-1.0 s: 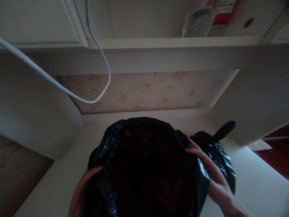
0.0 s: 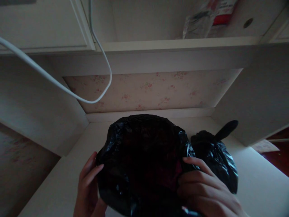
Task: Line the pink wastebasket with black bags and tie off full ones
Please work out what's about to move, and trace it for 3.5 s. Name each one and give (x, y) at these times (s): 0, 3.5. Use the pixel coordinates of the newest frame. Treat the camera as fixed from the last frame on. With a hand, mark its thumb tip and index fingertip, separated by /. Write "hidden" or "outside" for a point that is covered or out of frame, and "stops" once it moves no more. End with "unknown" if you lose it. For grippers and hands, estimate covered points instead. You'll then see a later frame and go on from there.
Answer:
pink perforated wastebasket: (147, 169) (180, 173)
empty black trash bag: (144, 164) (102, 173)
left hand: (105, 185)/(102, 165) (93, 136)/(91, 130)
right hand: (197, 211)/(185, 204) (233, 167)/(227, 168)

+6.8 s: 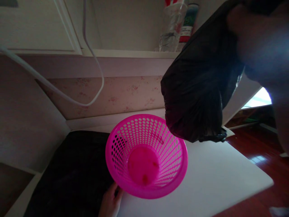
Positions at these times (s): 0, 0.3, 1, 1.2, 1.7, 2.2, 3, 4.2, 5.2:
black trash bag with bottles and packaging: hidden (168, 104) (142, 152) (146, 156) (145, 157) (143, 160) (143, 155) (146, 152) (146, 159)
left hand: (123, 187)/(126, 183) (123, 188)/(127, 186) (109, 187)/(122, 179) (143, 161)/(146, 154) (140, 146)/(142, 140) (140, 146)/(141, 149) (125, 149)/(125, 157) (92, 146)/(102, 127) (140, 204)/(142, 212)

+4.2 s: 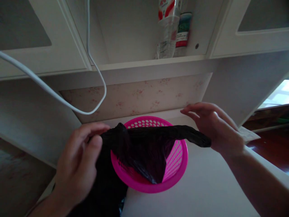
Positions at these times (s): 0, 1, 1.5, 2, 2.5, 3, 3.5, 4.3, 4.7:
black trash bag with bottles and packaging: (144, 149) (148, 158) (151, 173) (158, 167) (149, 164) (150, 155) (148, 157) (151, 150) (150, 153)
left hand: (100, 142)/(107, 127) (142, 198)/(143, 205) unknown
right hand: (209, 115)/(195, 112) (194, 127)/(182, 131) (214, 147)/(201, 152) (195, 133)/(188, 129) (166, 125)/(165, 115) (162, 115)/(164, 118) (150, 115)/(152, 115) (155, 107)/(157, 108) (159, 112)/(160, 108)

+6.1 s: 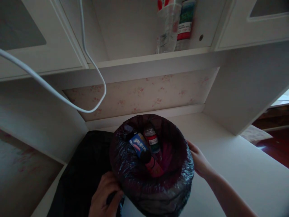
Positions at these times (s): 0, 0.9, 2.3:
black trash bag with bottles and packaging: (151, 162) (151, 159) (148, 156)
left hand: (118, 186)/(121, 190) (132, 209)/(131, 203) (152, 198)/(159, 196)
right hand: (179, 144)/(173, 142) (190, 170)/(188, 166) (183, 167)/(184, 167)

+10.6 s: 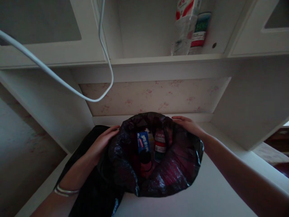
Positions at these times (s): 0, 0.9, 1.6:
left hand: (120, 130)/(121, 127) (127, 124)/(125, 119) (99, 140)/(99, 131)
right hand: (170, 121)/(170, 120) (163, 114)/(164, 113) (200, 133)/(199, 117)

